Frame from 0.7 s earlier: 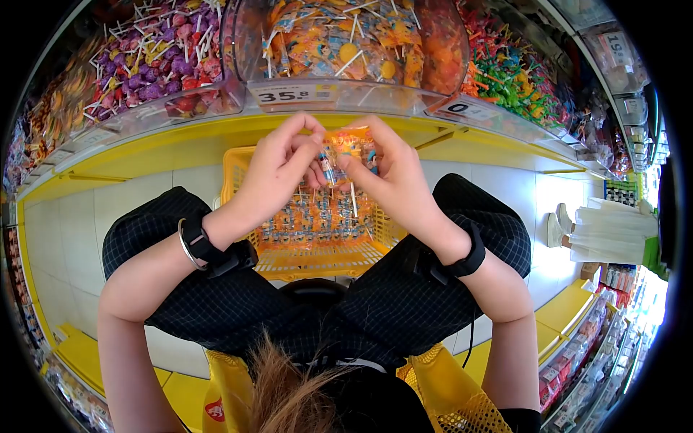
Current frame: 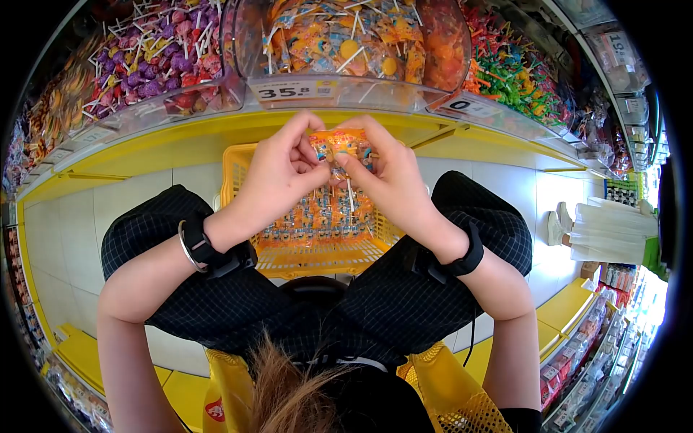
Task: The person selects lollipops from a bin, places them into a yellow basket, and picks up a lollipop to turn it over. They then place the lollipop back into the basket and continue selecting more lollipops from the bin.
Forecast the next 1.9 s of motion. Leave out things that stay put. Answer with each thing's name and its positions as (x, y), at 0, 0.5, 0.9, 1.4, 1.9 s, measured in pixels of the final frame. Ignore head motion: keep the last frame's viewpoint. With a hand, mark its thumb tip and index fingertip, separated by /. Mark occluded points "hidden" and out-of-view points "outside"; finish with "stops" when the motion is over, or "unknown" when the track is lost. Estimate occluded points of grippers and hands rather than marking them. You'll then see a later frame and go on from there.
orange-wrapped lollipop: (343, 155) (341, 156) (347, 155) (349, 154) (363, 140)
left hand: (326, 165)/(323, 133) (307, 150)/(308, 135) (327, 173)/(332, 160) (330, 171)/(331, 167) (324, 173)/(321, 161)
right hand: (343, 152)/(340, 132) (339, 155)/(337, 133) (355, 148)/(344, 135) (351, 147)/(345, 135) (368, 131)/(362, 121)

